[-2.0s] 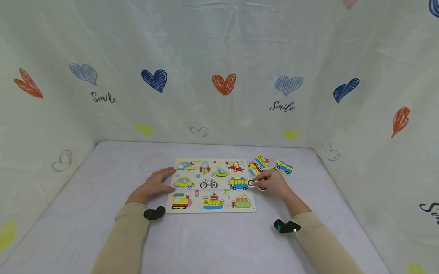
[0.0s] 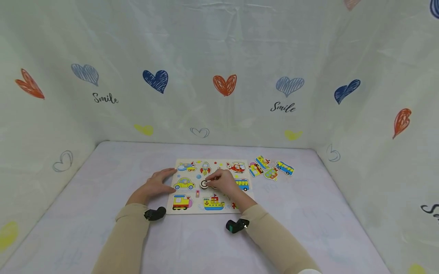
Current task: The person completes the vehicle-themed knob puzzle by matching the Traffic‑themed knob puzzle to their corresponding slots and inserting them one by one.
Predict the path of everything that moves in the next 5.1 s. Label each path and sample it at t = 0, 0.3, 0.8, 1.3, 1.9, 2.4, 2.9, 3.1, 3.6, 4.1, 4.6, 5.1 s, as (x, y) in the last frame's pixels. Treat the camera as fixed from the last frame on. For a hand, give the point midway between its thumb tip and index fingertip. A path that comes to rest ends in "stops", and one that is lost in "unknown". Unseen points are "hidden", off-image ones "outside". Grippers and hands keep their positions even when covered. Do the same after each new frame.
right hand: (203, 183) (202, 183) (202, 184) (202, 184) (203, 183) (216, 180) (234, 178) (240, 177) (260, 175) (277, 174) (282, 172) (285, 170)

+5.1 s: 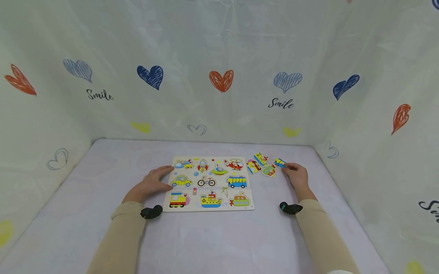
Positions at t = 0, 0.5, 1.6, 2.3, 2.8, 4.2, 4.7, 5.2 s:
blue and yellow bus puzzle piece: (281, 164) (281, 163) (281, 164) (280, 165) (277, 172) (245, 180) (238, 179) (235, 179)
right hand: (283, 168) (285, 167) (285, 165) (283, 166) (280, 171) (245, 181) (238, 179) (236, 181)

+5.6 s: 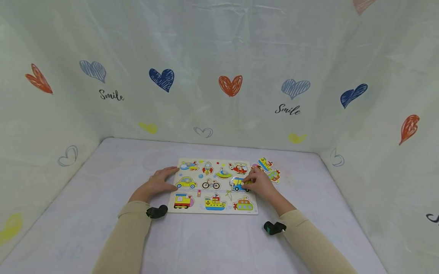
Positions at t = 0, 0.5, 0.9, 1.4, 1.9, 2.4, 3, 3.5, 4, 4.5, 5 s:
right hand: (240, 186) (239, 187) (240, 186) (239, 186) (240, 186) (251, 179) (256, 173) (256, 171) (255, 171) (256, 172) (259, 171)

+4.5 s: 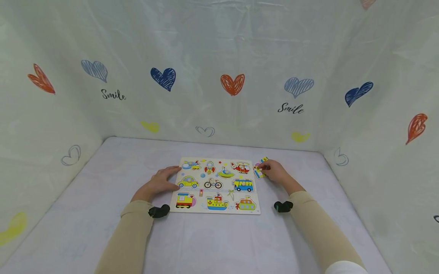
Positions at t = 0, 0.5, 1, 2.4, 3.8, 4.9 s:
train puzzle piece: (259, 170) (261, 168) (264, 167) (238, 171) (203, 185) (186, 197)
right hand: (259, 171) (261, 171) (264, 170) (235, 175) (202, 190) (184, 202)

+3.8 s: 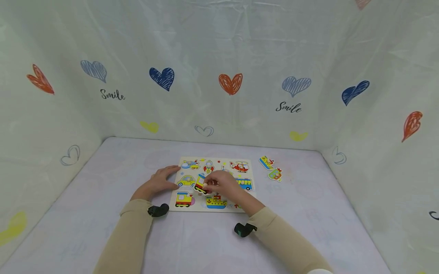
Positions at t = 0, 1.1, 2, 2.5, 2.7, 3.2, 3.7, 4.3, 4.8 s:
train puzzle piece: (202, 184) (185, 196) stops
right hand: (201, 189) (184, 201) (180, 202) (180, 202) (180, 203) (180, 203) (180, 203) (193, 189) (217, 174)

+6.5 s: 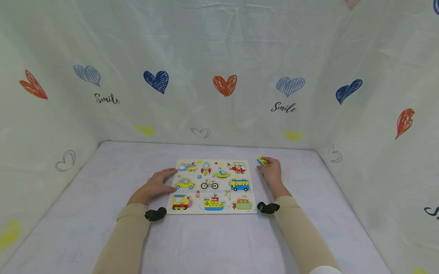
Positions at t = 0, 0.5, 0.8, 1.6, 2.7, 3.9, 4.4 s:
yellow and blue ship puzzle piece: (263, 162) (261, 163) (258, 165) (255, 167) (247, 171) (224, 188) (217, 198)
right hand: (259, 163) (259, 164) (258, 166) (257, 166) (248, 168) (222, 187) (214, 197)

